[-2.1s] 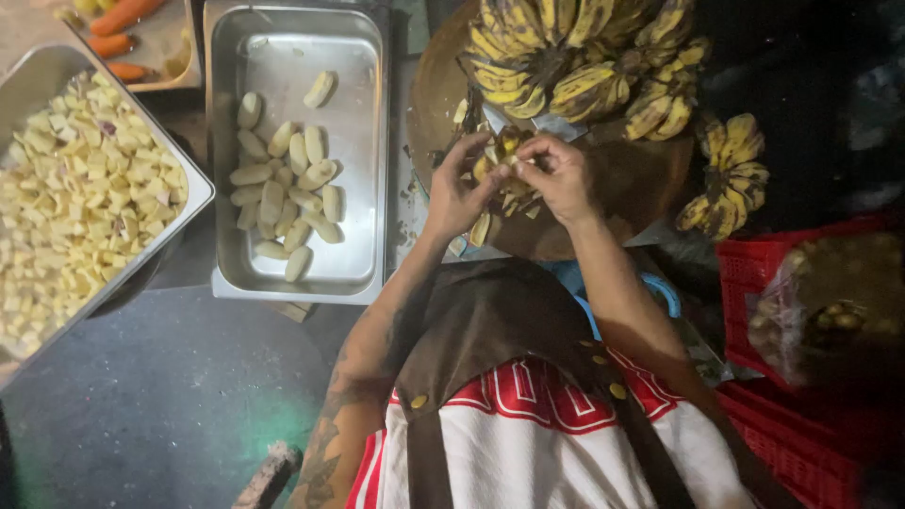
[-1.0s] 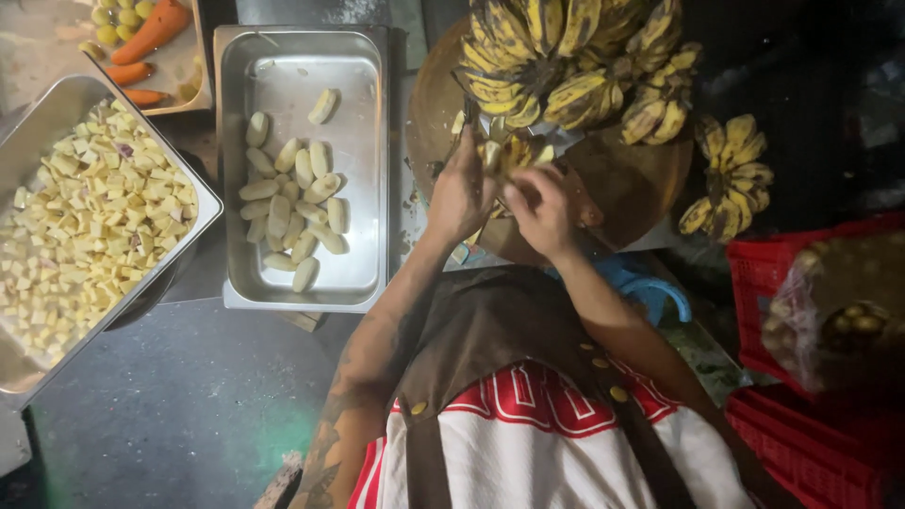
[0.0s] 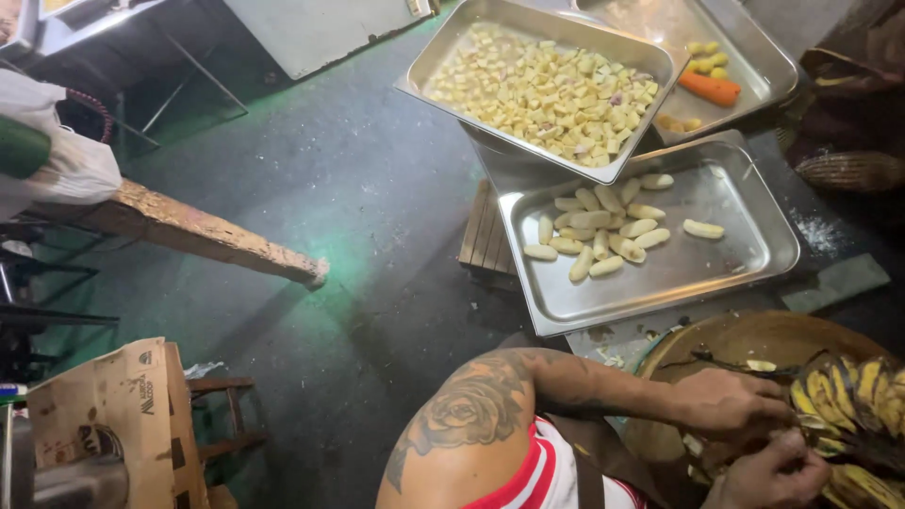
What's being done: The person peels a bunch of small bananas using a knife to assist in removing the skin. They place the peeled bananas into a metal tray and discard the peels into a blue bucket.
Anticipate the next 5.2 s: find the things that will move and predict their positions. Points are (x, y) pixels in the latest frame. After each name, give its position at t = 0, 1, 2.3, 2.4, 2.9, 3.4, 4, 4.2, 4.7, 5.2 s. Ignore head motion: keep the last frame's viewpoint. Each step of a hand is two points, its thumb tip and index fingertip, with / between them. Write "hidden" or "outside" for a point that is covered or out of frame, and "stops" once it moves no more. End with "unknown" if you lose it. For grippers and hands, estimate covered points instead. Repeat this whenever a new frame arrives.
partly peeled banana bunch: hidden (753, 441) (730, 429) (729, 432) (723, 430) (704, 440) (761, 420) (776, 457) (735, 459) (766, 486)
small banana: hidden (719, 421) (721, 431) (719, 432) (709, 424) (679, 378) (610, 264) (643, 267) stops
left hand: (774, 433)/(793, 419) (705, 372)/(718, 363) (719, 433)/(738, 410) (713, 431)/(741, 409) (709, 426)/(738, 409) (699, 417)/(713, 388) (632, 285)/(617, 236) (676, 317)/(678, 274) (737, 428)/(744, 429) outside/(755, 474)
right hand: (801, 435)/(794, 446) (782, 455)/(785, 435) (739, 434)/(727, 431) (740, 433)/(728, 430) (736, 429)/(723, 426) (759, 461)/(750, 455) (738, 417)/(809, 436) (761, 453)/(813, 480) (766, 484)/(770, 476) (769, 490)/(794, 503)

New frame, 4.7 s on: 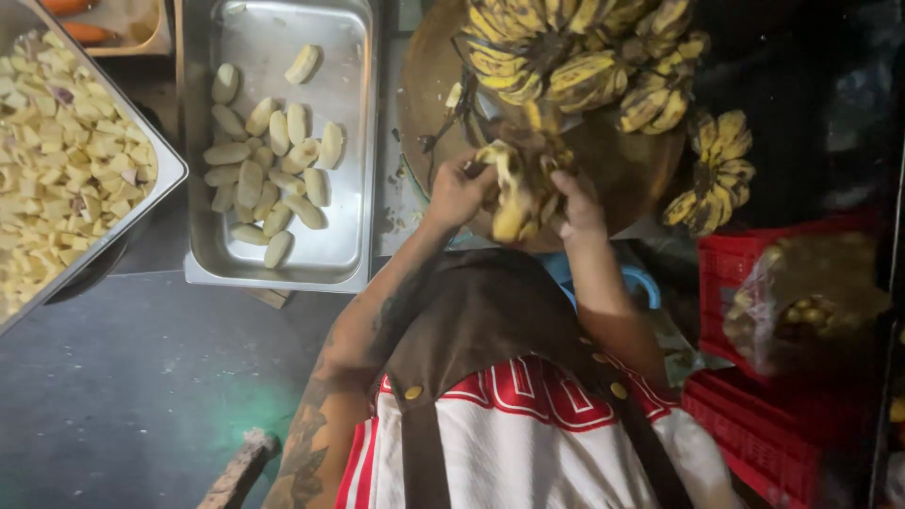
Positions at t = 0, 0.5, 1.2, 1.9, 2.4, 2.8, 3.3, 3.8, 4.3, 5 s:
long knife with black handle: (517, 133) (517, 133) (517, 133) (517, 133) (517, 133) (517, 133) (517, 133) (517, 133) (533, 164) (542, 170)
partly peeled banana bunch: (520, 181) (548, 167) (526, 191) (516, 175) (503, 164) (500, 168) (502, 171) (500, 172) (501, 171) (487, 162)
left hand: (495, 166)/(498, 160) (561, 196)/(535, 174) (539, 216)/(518, 196) (523, 194)/(529, 151) (537, 185)/(533, 153) (522, 176)/(516, 148) (527, 175)/(521, 161) (524, 196)/(523, 168) (523, 180)/(513, 146) (510, 164)/(505, 129)
right hand: (546, 167)/(543, 156) (554, 161)/(570, 143) (539, 184)/(556, 134) (535, 173)/(532, 162) (516, 172)/(525, 156) (517, 172)/(511, 163) (526, 177)/(519, 172) (530, 195)/(528, 172) (537, 217)/(551, 188) (559, 238)/(565, 215)

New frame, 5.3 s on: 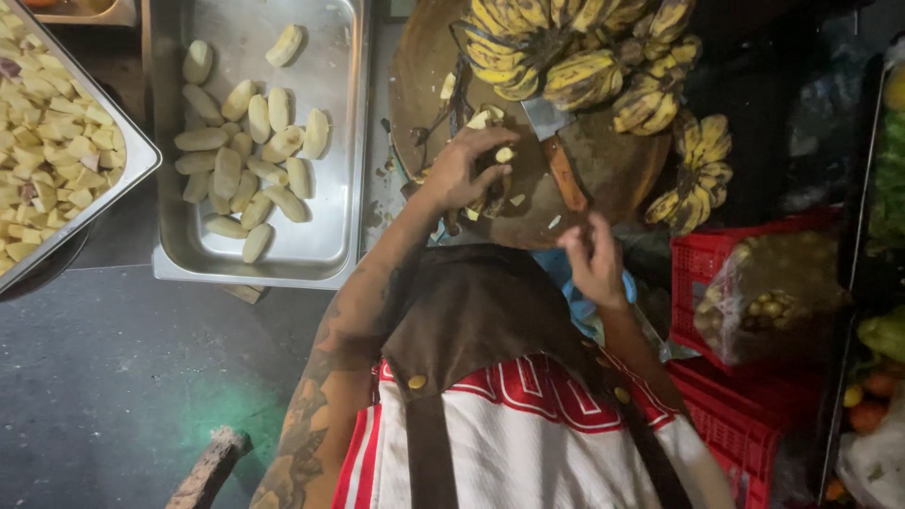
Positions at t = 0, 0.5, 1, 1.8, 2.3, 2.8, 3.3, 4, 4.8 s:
long knife with black handle: (540, 160) (555, 126) (555, 116) (496, 129) (485, 135) (507, 132) (541, 148) (528, 146) hidden
partly peeled banana bunch: (486, 170) (488, 193) (500, 183) (507, 170) (500, 169) (487, 175) (483, 185) (495, 183) (490, 204)
left hand: (509, 168)/(518, 134) (514, 161)/(496, 135) (497, 163)/(487, 142) (484, 183)/(486, 154) (482, 191)/(483, 161) (472, 194)/(467, 168) (438, 163)/(430, 126) (452, 170)/(441, 140) (461, 166)/(452, 140)
right hand: (565, 235)/(578, 214) (562, 181)/(516, 229) (573, 169)/(504, 223) (515, 177)/(480, 233) (503, 179)/(488, 180) (523, 173)/(498, 208) (561, 197)/(561, 175) (542, 193)/(560, 168) (478, 142)/(461, 115)

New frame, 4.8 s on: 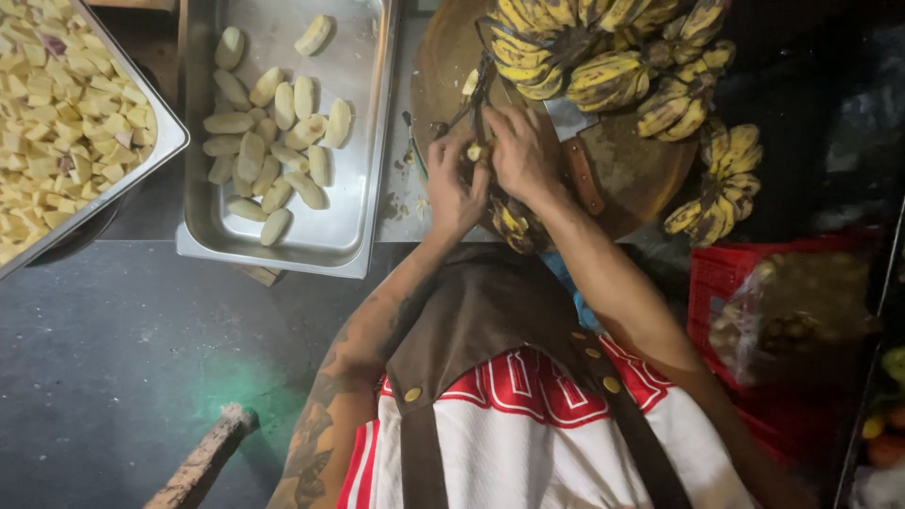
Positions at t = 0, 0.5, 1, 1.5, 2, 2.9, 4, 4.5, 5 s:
long knife with black handle: hidden hidden hidden hidden hidden (559, 230) (540, 152) (553, 151) (504, 130)
partly peeled banana bunch: (506, 201) (509, 185) (511, 192) (511, 195) (511, 201) (506, 185) (494, 179) (496, 172) (517, 161)
left hand: (480, 160)/(473, 134) (495, 142)/(483, 116) (502, 145)/(498, 121) (505, 140)/(503, 121) (502, 147)/(506, 127) (505, 131)/(502, 112) (482, 158)/(485, 126) (475, 148)/(448, 144) (479, 182)/(463, 180)
right hand: (499, 138)/(483, 109) (501, 145)/(494, 114) (505, 145)/(511, 122) (511, 143)/(516, 125) (512, 149)/(519, 133) (514, 132)/(519, 112) (545, 223)/(557, 200) (557, 222)/(560, 222) (521, 190)/(527, 184)

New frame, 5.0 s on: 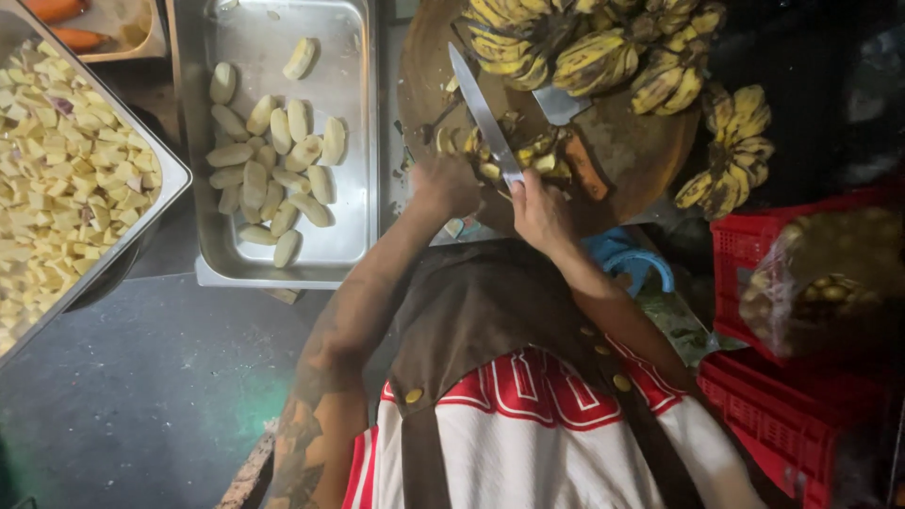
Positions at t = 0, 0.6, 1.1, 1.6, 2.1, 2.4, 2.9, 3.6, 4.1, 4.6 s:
long knife with black handle: (489, 130) (492, 108) (488, 95) (499, 98) (532, 123) (556, 125) (525, 146) (532, 133) (522, 136) (540, 145)
partly peeled banana bunch: (509, 158) (494, 151) (491, 156) (496, 151) (539, 148) stops
small banana: hidden hidden hidden hidden (512, 151) (501, 165) (509, 164) (512, 169) (514, 174) (499, 168)
left hand: (473, 184)/(458, 183) (480, 195)/(464, 164) (494, 192)/(474, 171) (492, 165)/(470, 154) (516, 124)/(527, 127) (503, 141)/(508, 151) (506, 150)/(513, 156) (525, 173)/(513, 157) (527, 188)/(509, 160) (503, 168)/(493, 153)
right hand: (515, 186)/(523, 180) (515, 168)/(527, 161) (520, 163)/(533, 160) (526, 163)/(535, 161) (539, 180)/(544, 165) (560, 190)/(564, 163) (532, 186)/(514, 234) (547, 168)/(527, 212) (541, 177)/(515, 182) (566, 181)/(541, 242)

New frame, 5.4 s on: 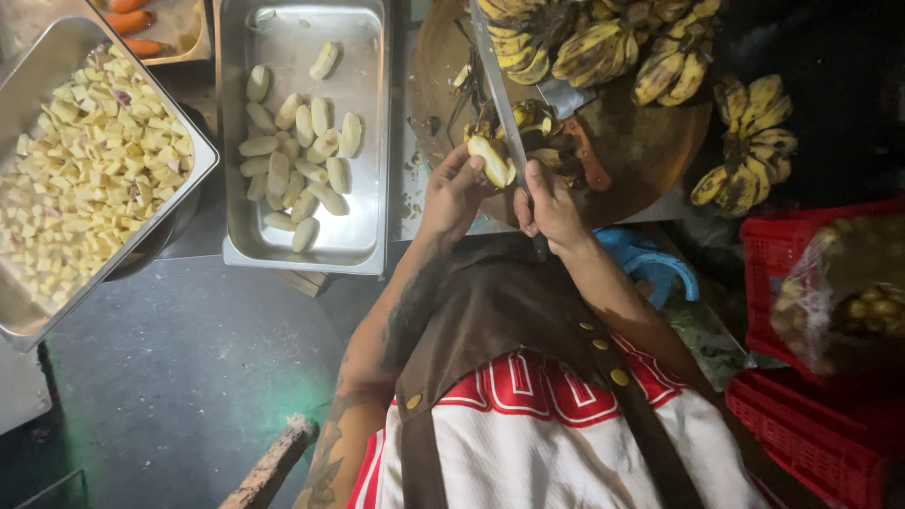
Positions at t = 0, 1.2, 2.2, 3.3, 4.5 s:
long knife with black handle: (506, 119) (484, 119) (486, 119) (500, 113) (504, 104)
small banana: (491, 160) (492, 159) (489, 160) (495, 159) (469, 150)
left hand: (483, 158)/(484, 145) (487, 161)/(476, 135) (497, 174)/(478, 137) (504, 179)/(483, 144) (473, 145)/(457, 141)

